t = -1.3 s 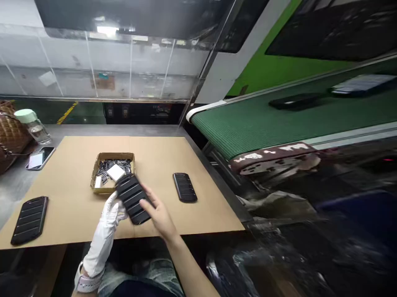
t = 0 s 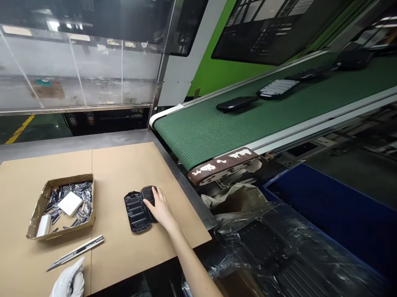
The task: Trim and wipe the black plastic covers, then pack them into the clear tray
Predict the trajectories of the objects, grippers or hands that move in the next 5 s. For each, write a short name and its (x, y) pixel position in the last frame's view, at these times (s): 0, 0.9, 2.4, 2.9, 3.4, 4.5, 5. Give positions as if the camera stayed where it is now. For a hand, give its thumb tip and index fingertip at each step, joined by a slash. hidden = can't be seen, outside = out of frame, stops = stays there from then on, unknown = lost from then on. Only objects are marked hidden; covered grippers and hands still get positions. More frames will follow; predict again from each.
black ribbed plastic cover: (236, 104) (236, 104) (236, 104) (237, 100) (123, 180) outside outside
left hand: (77, 274)/(79, 262) (78, 272)/(82, 263) (95, 269)/(96, 257) unknown
right hand: (146, 200)/(152, 188) (145, 207)/(170, 180) (159, 160)/(166, 149) (224, 95)/(225, 96) (123, 200)/(118, 204) outside/(57, 268) outside

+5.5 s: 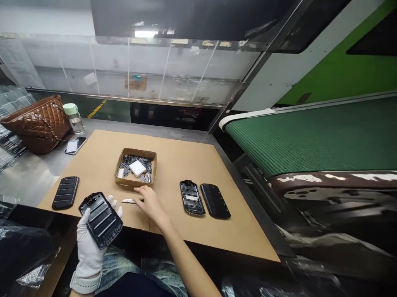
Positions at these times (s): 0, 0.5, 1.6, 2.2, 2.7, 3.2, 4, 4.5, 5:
black ribbed plastic cover: (101, 219) (120, 220) (122, 222) (112, 219) (105, 217) (104, 203) hidden hidden (100, 201)
silver utility knife: (138, 201) (138, 204) (128, 218) (128, 213) (145, 208) (138, 196) stops
white square sponge: (137, 167) (137, 167) (137, 167) (137, 167) (137, 167) (137, 166) (110, 196) (106, 203) (125, 192)
left hand: (90, 210)/(103, 197) (103, 205)/(120, 196) (108, 207)/(124, 200) unknown
right hand: (136, 193)/(135, 188) (139, 209)/(133, 194) (127, 222)/(117, 211) (126, 215)/(121, 196) (136, 204)/(132, 195) (135, 167)/(135, 161) (113, 204)/(104, 191) (111, 209)/(100, 196) (125, 205)/(123, 189)

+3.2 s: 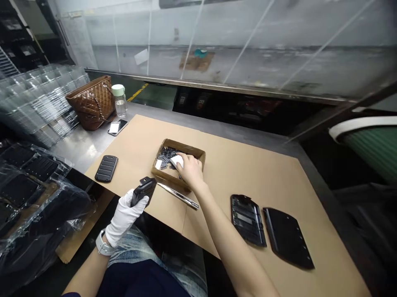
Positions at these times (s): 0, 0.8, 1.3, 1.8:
white square sponge: (177, 161) (148, 186) (144, 193) (164, 187)
right hand: (175, 161)/(176, 155) (153, 196)/(145, 180) (150, 201)/(140, 184) (162, 200)/(162, 183)

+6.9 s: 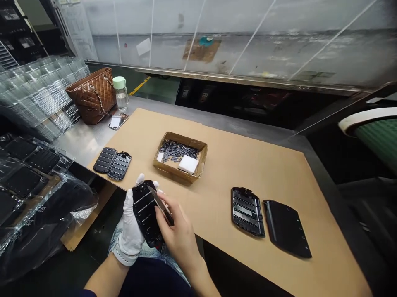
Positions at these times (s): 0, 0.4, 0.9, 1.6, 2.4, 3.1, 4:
black ribbed plastic cover: (150, 213) (150, 214) (150, 215) (152, 213) (150, 213) (152, 206) (154, 198)
silver utility knife: (162, 207) (162, 210) (160, 209) (161, 207) (153, 201) (164, 198) (193, 198)
right hand: (159, 208)/(155, 193) (158, 208)/(153, 191) (157, 209)/(150, 192) (157, 209)/(151, 196) (153, 204)/(147, 185) (156, 193)/(151, 199) (185, 175)/(183, 170)

